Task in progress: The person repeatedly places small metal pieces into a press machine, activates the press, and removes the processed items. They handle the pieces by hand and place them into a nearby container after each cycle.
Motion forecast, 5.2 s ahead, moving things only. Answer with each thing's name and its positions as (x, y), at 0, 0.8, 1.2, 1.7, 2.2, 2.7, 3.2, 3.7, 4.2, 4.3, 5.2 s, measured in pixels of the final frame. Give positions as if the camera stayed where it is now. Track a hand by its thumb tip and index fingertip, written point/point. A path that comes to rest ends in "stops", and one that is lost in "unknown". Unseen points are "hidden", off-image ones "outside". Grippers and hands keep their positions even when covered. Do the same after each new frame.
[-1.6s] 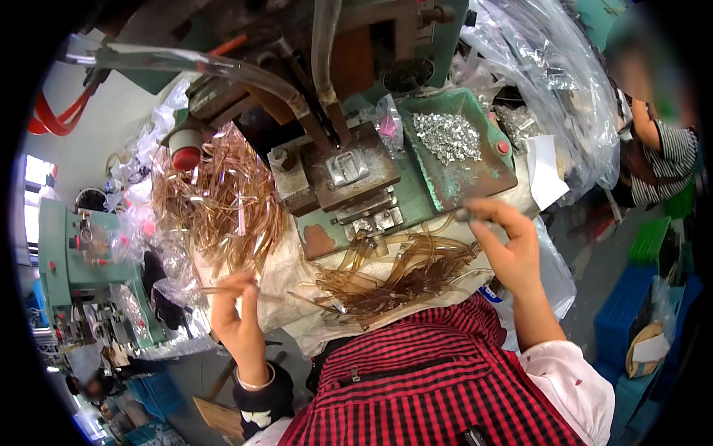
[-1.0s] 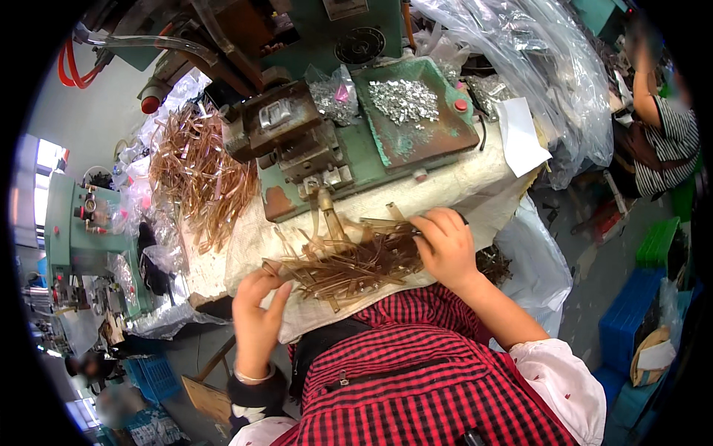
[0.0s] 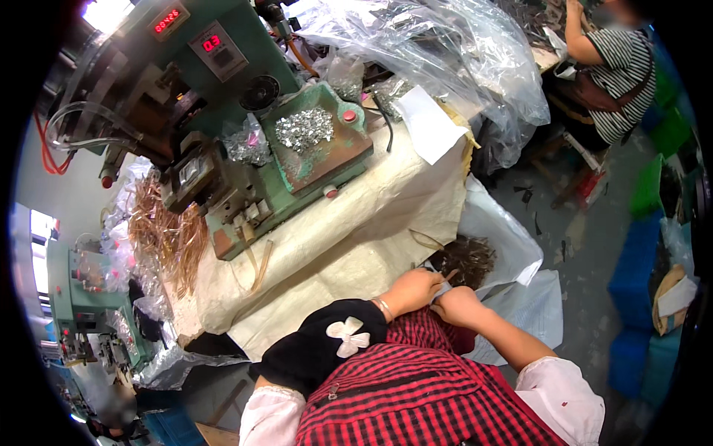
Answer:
amber plastic eyeglass arm: hidden hidden (253, 285) (165, 242) (163, 253) (177, 233) (180, 223) (180, 223) (180, 223) (180, 223) hidden
amber plastic eyeglass arm: hidden hidden hidden hidden hidden hidden hidden (176, 268) (128, 219) (125, 189) (206, 240)
left hand: (441, 288)/(437, 287) (417, 290)/(425, 282) (307, 281)/(317, 281) (190, 268)/(184, 261) (215, 231)/(198, 223) (224, 217)/(207, 207) (164, 233)/(159, 237) (180, 268)/(180, 271) (118, 224)/(123, 214) (118, 202)/(118, 195) (217, 212)/(206, 207)
right hand: (439, 306)/(445, 307) (343, 249)/(347, 247) (368, 244)/(363, 247) (296, 177)/(293, 167) (308, 140)/(307, 136) (319, 145)/(320, 143) (311, 137)/(309, 132) (349, 161)/(346, 151) (203, 167)/(211, 140) (195, 170)/(205, 142) (328, 156)/(328, 151)

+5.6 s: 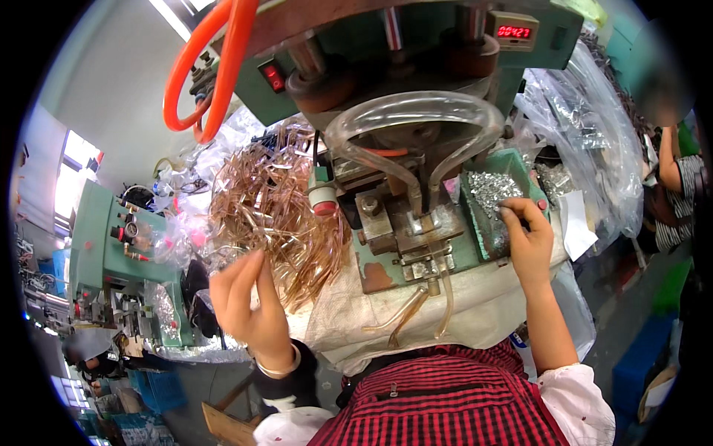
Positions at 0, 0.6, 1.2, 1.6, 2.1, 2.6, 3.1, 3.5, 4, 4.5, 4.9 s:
amber plastic eyeglass arm: hidden (280, 223) (401, 269) (447, 304) (448, 299) (448, 299) (448, 299) hidden hidden hidden hidden
amber plastic eyeglass arm: hidden hidden hidden hidden hidden hidden (288, 266) (419, 289) (433, 297) hidden hidden
left hand: (277, 263)/(275, 256) (289, 222)/(285, 220) (383, 279)/(384, 280) (449, 280)/(451, 277) (391, 304)/(392, 295) (285, 210)/(284, 214) (291, 259)/(287, 258) (417, 284)/(419, 281) (438, 263)/(444, 264) (308, 242)/(297, 237) (292, 230)/(283, 226)
right hand: (503, 213)/(505, 207) (499, 224)/(499, 213) (428, 250)/(442, 188) (519, 191)/(528, 170) (504, 220)/(507, 216) (505, 210)/(505, 203) (430, 206)/(441, 171) (434, 240)/(442, 188) (501, 223)/(507, 215) (486, 213)/(490, 207) (499, 213)/(503, 206)

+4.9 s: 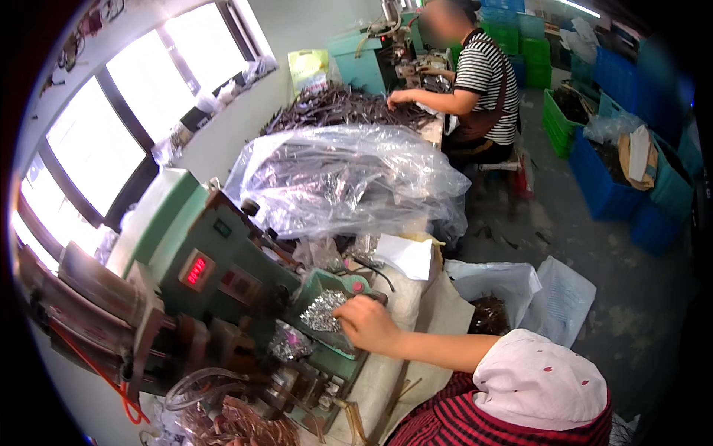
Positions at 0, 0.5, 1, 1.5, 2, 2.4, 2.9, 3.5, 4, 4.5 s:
amber plastic eyeglass arm: hidden (249, 443) (238, 425) (317, 421) (316, 416) (316, 416) (316, 416) hidden hidden hidden
amber plastic eyeglass arm: hidden hidden hidden hidden hidden hidden (228, 435) (248, 429) (315, 418) (316, 414)
left hand: (249, 434)/(243, 436) (246, 441)/(247, 439) (248, 427)/(237, 424) (325, 399)/(318, 399) (329, 427)/(317, 423) outside (230, 436)/(228, 433) (272, 426)/(258, 426) (324, 395)/(313, 397) (335, 438)/(319, 436)
right hand: (339, 321)/(336, 315) (284, 369)/(275, 353) (296, 383)/(275, 355) (334, 292)/(327, 287) (354, 319)/(354, 315) (339, 312)/(337, 306) (286, 362)/(275, 352) (300, 389)/(273, 359) (342, 305)/(335, 296) (356, 320)/(355, 317)

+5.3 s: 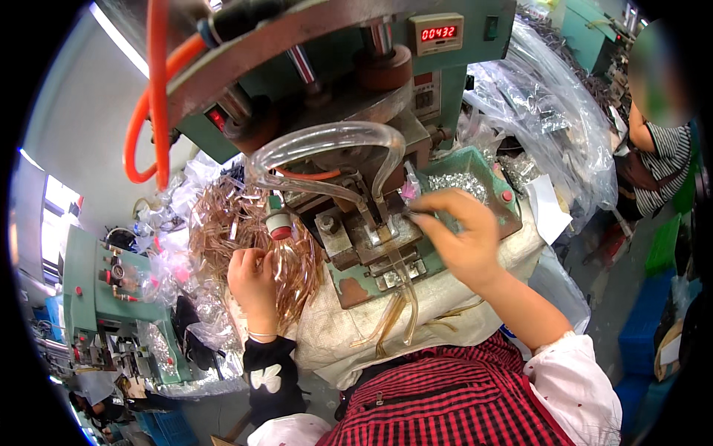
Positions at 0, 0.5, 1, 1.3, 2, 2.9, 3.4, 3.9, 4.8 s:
amber plastic eyeglass arm: (261, 256) (287, 224) (397, 308) (396, 308) (419, 294) hidden hidden hidden hidden
amber plastic eyeglass arm: hidden hidden hidden hidden hidden (252, 254) (357, 259) (405, 304) (416, 302)
left hand: (268, 255)/(262, 258) (277, 244)/(264, 240) (409, 281)/(413, 283) (409, 280)/(412, 279) (273, 255)/(267, 257) (236, 260)/(249, 252) (347, 284)/(345, 280) (400, 274)/(405, 271) (246, 284)/(238, 284)
right hand: (422, 220)/(418, 207) (382, 236)/(389, 189) (481, 201)/(477, 186) (467, 221)/(471, 216) (466, 201)/(462, 194) (376, 228)/(386, 176) (408, 259)/(388, 191) (492, 199)/(485, 182) (448, 205)/(446, 197)

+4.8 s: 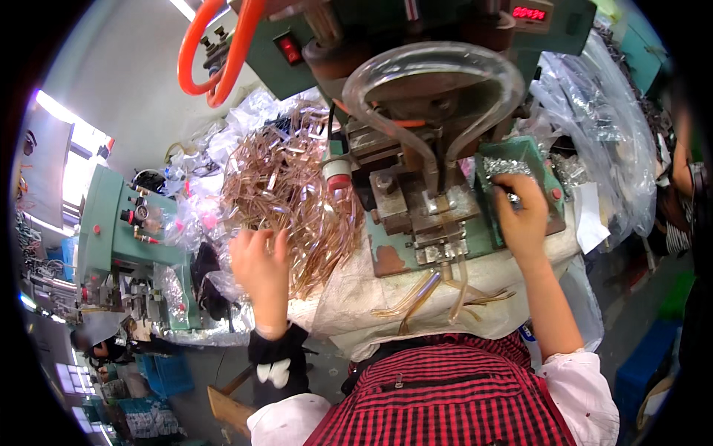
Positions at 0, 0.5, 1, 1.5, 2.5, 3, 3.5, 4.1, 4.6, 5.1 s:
amber plastic eyeglass arm: hidden (291, 251) (342, 172) (446, 285) (454, 278) (454, 278) hidden hidden hidden hidden
amber plastic eyeglass arm: hidden hidden hidden hidden hidden (277, 210) (352, 206) (452, 286) (457, 279) (457, 279)
left hand: (278, 239)/(270, 238) (296, 254)/(290, 247) (323, 188)/(326, 184) (454, 249)/(456, 252) (271, 233)/(272, 224) (279, 215)/(281, 211) (354, 215)/(351, 209) (454, 251)/(460, 250) (243, 429)/(241, 429) (217, 445)/(224, 445)
right hand: (500, 190)/(500, 182) (500, 211)/(500, 189) (440, 206)/(445, 162) (533, 192)/(529, 177) (514, 194)/(516, 186) (465, 189)/(469, 171) (446, 209)/(452, 168) (530, 194)/(532, 181) (514, 203)/(517, 201) (518, 194)/(516, 188)

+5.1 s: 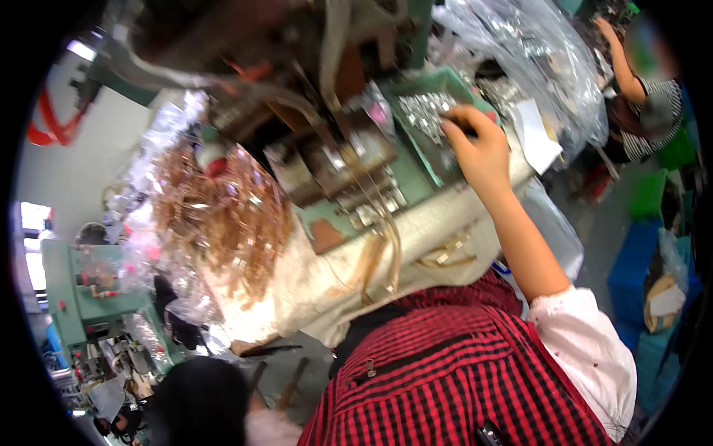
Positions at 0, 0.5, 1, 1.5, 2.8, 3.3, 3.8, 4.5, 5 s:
amber plastic eyeglass arm: hidden hidden (231, 191) (386, 233) (388, 245) (388, 245) hidden hidden hidden
amber plastic eyeglass arm: hidden hidden hidden hidden hidden (199, 275) (397, 224) (391, 237) (405, 225)
left hand: outside (231, 220)/(235, 210) (244, 210)/(247, 196) (380, 225)/(393, 203) (215, 232)/(208, 224) (195, 250)/(200, 234) (389, 242)/(392, 230) (398, 224)/(397, 212) (208, 207)/(204, 203)
right hand: (448, 126)/(445, 120) (362, 142)/(373, 97) (416, 148)/(410, 112) (452, 145)/(456, 139) (457, 153)/(455, 144) (357, 133)/(367, 99) (428, 141)/(421, 114) (446, 151)/(450, 144) (434, 125)/(432, 116)

